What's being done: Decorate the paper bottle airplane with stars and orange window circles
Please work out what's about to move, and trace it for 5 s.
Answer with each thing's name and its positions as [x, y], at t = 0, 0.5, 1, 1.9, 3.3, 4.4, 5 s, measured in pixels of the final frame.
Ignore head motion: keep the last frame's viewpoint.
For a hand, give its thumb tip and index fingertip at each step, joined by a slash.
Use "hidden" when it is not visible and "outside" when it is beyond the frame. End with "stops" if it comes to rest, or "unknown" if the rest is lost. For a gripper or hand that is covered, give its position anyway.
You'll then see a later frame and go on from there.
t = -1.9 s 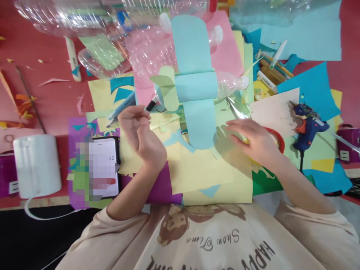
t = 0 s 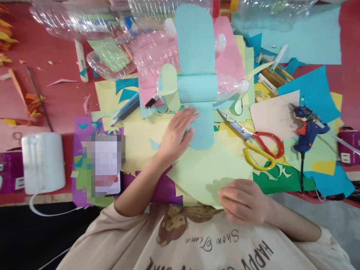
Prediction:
light green paper sheet: [211, 167] [210, 171] [209, 169] [209, 170] [209, 156] stops
scissors with red and yellow handles: [251, 139] [248, 135] [251, 135] [251, 135] [252, 136] [265, 131] [265, 129]
left hand: [192, 128]/[201, 115] [200, 135]/[204, 131] [197, 132]/[205, 119] [197, 133]/[204, 118] [195, 135]/[196, 135] [193, 132]/[196, 128] [192, 134]/[199, 125]
right hand: [224, 207]/[220, 213] [245, 146]/[235, 138] [221, 156]/[225, 148] [234, 178]/[242, 161] [254, 148]/[261, 131] [271, 138]/[274, 126] [220, 134]/[213, 124]

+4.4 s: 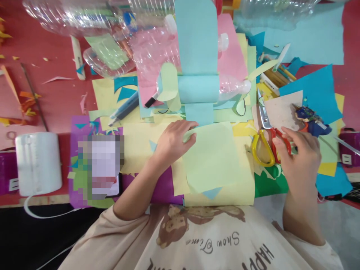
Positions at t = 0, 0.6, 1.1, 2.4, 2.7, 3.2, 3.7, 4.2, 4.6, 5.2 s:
left hand: [194, 132]/[197, 128] [193, 134]/[200, 125] [212, 165]/[218, 151] [208, 160]/[212, 143] [207, 160]/[213, 144] [208, 160]/[213, 144] [207, 160]/[212, 142] [206, 159]/[211, 140] stops
right hand: [273, 139]/[277, 127] [221, 135]/[214, 124] [227, 142]/[215, 129] [217, 155]/[212, 140] [218, 155]/[214, 141] [218, 156]/[213, 141] [218, 156]/[215, 140] [219, 158]/[219, 137] [219, 158]/[218, 139] [223, 148]/[214, 134]

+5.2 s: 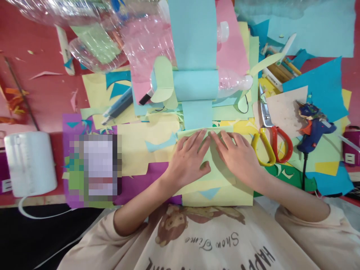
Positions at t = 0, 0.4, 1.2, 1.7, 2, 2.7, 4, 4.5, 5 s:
light green paper sheet: [209, 159] [209, 159] [208, 159] [206, 158] [207, 158] [204, 161] [208, 88] [212, 77] [213, 74]
scissors with red and yellow handles: [268, 128] [268, 128] [268, 128] [268, 128] [268, 128] [268, 128] [297, 148] [280, 166] [263, 185]
left hand: [204, 158]/[209, 137] [206, 155]/[209, 139] [197, 153]/[195, 134] [186, 152]/[188, 134] [186, 152]/[189, 134] [198, 145]/[197, 127] [184, 134]/[188, 124] [184, 134]/[188, 125] [194, 126]/[195, 118]
right hand: [222, 148]/[212, 133] [222, 142]/[208, 128] [240, 139]/[228, 126] [230, 143]/[232, 125] [230, 143]/[232, 125] [232, 134]/[224, 133] [308, 165]/[273, 148] unknown

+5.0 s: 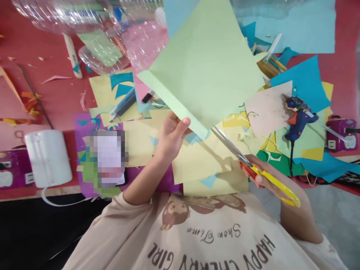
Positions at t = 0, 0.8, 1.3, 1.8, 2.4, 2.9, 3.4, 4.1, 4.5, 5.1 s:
light green paper sheet: [204, 73] [207, 83] [204, 83] [203, 82] [210, 77] [199, 94] [205, 102] [206, 102] [208, 103] [208, 105]
scissors with red and yellow handles: [250, 167] [236, 159] [235, 159] [234, 159] [232, 161] [233, 163] [230, 162] stops
left hand: [190, 118]/[191, 112] [190, 120]/[193, 117] [189, 120]/[191, 117] [189, 120]/[191, 117] [188, 119]/[190, 117] [186, 118]/[187, 120] [195, 123]/[194, 122] [196, 122]/[194, 122] [196, 124]/[195, 120] [198, 125]/[198, 120]
right hand: [253, 178]/[243, 173] [239, 168]/[230, 168] unknown

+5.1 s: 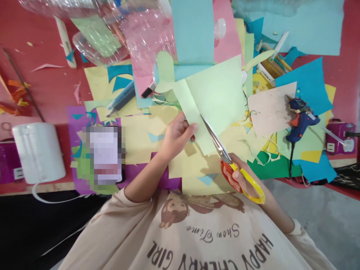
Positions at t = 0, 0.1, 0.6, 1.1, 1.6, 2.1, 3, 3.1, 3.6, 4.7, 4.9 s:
light green paper sheet: [212, 103] [213, 103] [217, 111] [225, 121] [229, 120] [229, 119] [227, 119] [221, 118] [215, 135] stops
small folded light green paper strip: hidden hidden hidden hidden hidden hidden hidden [189, 155] [184, 149] [169, 137] [169, 137]
scissors with red and yellow handles: [229, 162] [230, 162] [237, 161] [243, 160] [245, 154] [245, 153] [244, 152] [246, 153] [268, 151] [251, 140] [251, 140]
left hand: [201, 124]/[201, 119] [200, 123]/[200, 115] [194, 124]/[194, 104] [201, 141]/[211, 124] [202, 145]/[212, 126] [199, 141]/[211, 125] [199, 141]/[211, 125] [198, 138]/[204, 119] [192, 136]/[199, 117] [159, 115]/[154, 100] [164, 101]/[143, 65]

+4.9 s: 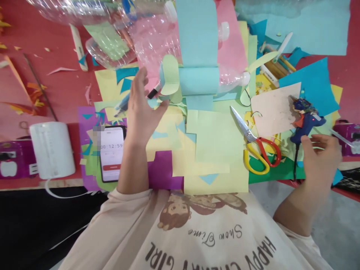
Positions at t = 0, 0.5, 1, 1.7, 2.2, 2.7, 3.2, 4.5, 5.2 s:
plastic bottle airplane with blue paper wings: [199, 80] [198, 75] [158, 25] [203, 87] [207, 93] [211, 97] stops
dark blue hot glue gun: [308, 121] [310, 121] [328, 114] [305, 124] [312, 122] [281, 124] [240, 122] [247, 123] [264, 122]
pale pink paper card: [276, 110] [276, 110] [286, 100] [252, 119] [281, 108] stops
left hand: [168, 102]/[149, 68] [182, 91]/[160, 70] [119, 64]/[124, 55] [175, 101]/[166, 86] [181, 106]/[171, 89] [185, 108]/[178, 87] [188, 111]/[180, 91] stops
right hand: [301, 139]/[307, 136] [304, 132]/[305, 131] [324, 136]/[323, 125] [306, 127]/[288, 116] [309, 130]/[311, 122] [274, 137]/[265, 133] [230, 130]/[228, 138] [236, 130]/[237, 140] [251, 129]/[253, 139]

